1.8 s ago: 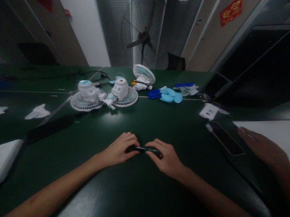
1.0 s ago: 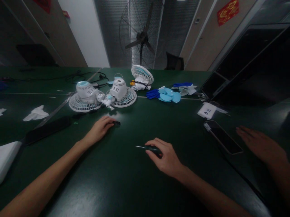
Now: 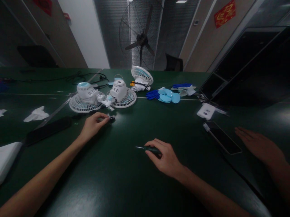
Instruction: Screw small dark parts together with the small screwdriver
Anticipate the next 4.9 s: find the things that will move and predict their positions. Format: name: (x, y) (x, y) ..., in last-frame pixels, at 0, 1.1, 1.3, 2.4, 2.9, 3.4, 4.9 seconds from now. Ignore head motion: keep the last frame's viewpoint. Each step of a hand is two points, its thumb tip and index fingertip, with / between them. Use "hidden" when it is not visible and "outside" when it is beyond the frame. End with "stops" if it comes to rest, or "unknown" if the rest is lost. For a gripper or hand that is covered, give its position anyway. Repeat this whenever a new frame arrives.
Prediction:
small black plastic part with green insert: (110, 120) (111, 122) (115, 127) (127, 140) (130, 150) (130, 151) (105, 119)
left hand: (109, 119)/(108, 117) (113, 122)/(115, 120) (117, 128)/(117, 128) (132, 143)/(135, 142) (135, 156)/(139, 151) (136, 155)/(140, 151) (105, 119)/(106, 117)

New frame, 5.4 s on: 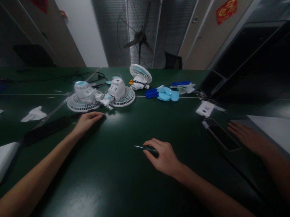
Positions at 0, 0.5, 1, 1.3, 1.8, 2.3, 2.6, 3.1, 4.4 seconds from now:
small black plastic part with green insert: (102, 117) (102, 117) (105, 117) (104, 117) (106, 118) (128, 144) stops
left hand: (104, 116)/(104, 115) (103, 116)/(102, 116) (105, 119)/(106, 117) (99, 120)/(104, 116) (106, 120)/(108, 118) (130, 147)/(132, 144) stops

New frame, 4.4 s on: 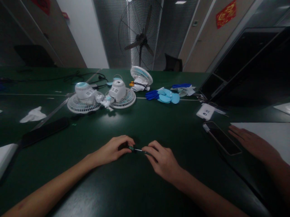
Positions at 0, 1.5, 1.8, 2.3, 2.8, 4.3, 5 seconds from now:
small black plastic part with green insert: (128, 147) (128, 148) (129, 148) (129, 148) (129, 149) (128, 150) (116, 122)
left hand: (130, 151)/(134, 147) (131, 153)/(135, 148) (131, 154)/(135, 148) (131, 153)/(135, 148) (129, 151)/(135, 149) (130, 153)/(131, 156) (115, 125)/(115, 124)
right hand: (149, 155)/(142, 150) (143, 155)/(141, 150) (143, 155)/(141, 150) (142, 155)/(140, 152) (142, 157)/(140, 152) (142, 158)/(139, 152) (144, 155)/(141, 149)

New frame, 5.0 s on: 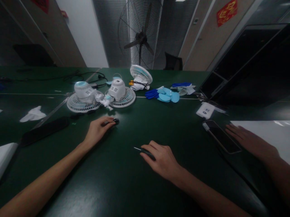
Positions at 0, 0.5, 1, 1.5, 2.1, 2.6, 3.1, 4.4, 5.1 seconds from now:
small black plastic part with green insert: (115, 121) (115, 122) (115, 122) (115, 122) (115, 122) (115, 122) (115, 122) (104, 118) (101, 117)
left hand: (114, 124)/(114, 123) (103, 116)/(108, 120) (101, 115)/(107, 121) (106, 116)/(107, 115) (115, 122)/(115, 119) (114, 123)/(115, 120) (114, 123)/(115, 119) (107, 120)/(106, 117) (104, 117)/(104, 115)

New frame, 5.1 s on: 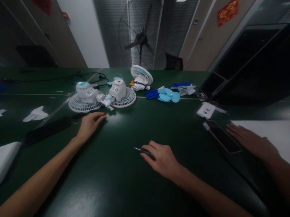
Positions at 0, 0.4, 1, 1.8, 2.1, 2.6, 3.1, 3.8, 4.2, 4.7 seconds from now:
small black plastic part with green insert: (102, 116) (101, 116) (98, 115) (103, 118) (104, 118) (126, 137) (129, 146) (129, 147) (131, 149) (135, 148)
left hand: (105, 117)/(105, 115) (104, 116)/(102, 114) (99, 115)/(102, 112) (104, 118)/(107, 115) (106, 117)/(106, 115) (127, 138)/(130, 136) (132, 149)/(137, 143) (133, 152)/(138, 145) (133, 153)/(138, 149) (133, 154)/(139, 151)

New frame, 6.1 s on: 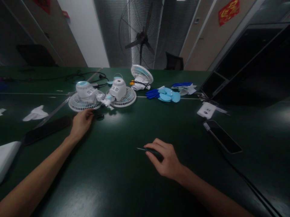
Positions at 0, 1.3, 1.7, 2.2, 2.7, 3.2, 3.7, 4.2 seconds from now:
small dark-handled screwdriver: (152, 152) (152, 151) (152, 151) (149, 153) (149, 151) (150, 146) (149, 154) (148, 151)
small black plastic part with green insert: (100, 117) (100, 117) (100, 117) (129, 147) stops
left hand: (93, 116)/(94, 110) (100, 116)/(97, 107) (101, 117)/(99, 109) (132, 152)/(140, 141) stops
right hand: (148, 153)/(144, 149) (148, 153)/(144, 148) (148, 153)/(144, 148) (146, 155)/(143, 151) (147, 154)/(144, 151) (146, 147)/(144, 144) (145, 156)/(142, 152) (145, 153)/(142, 149)

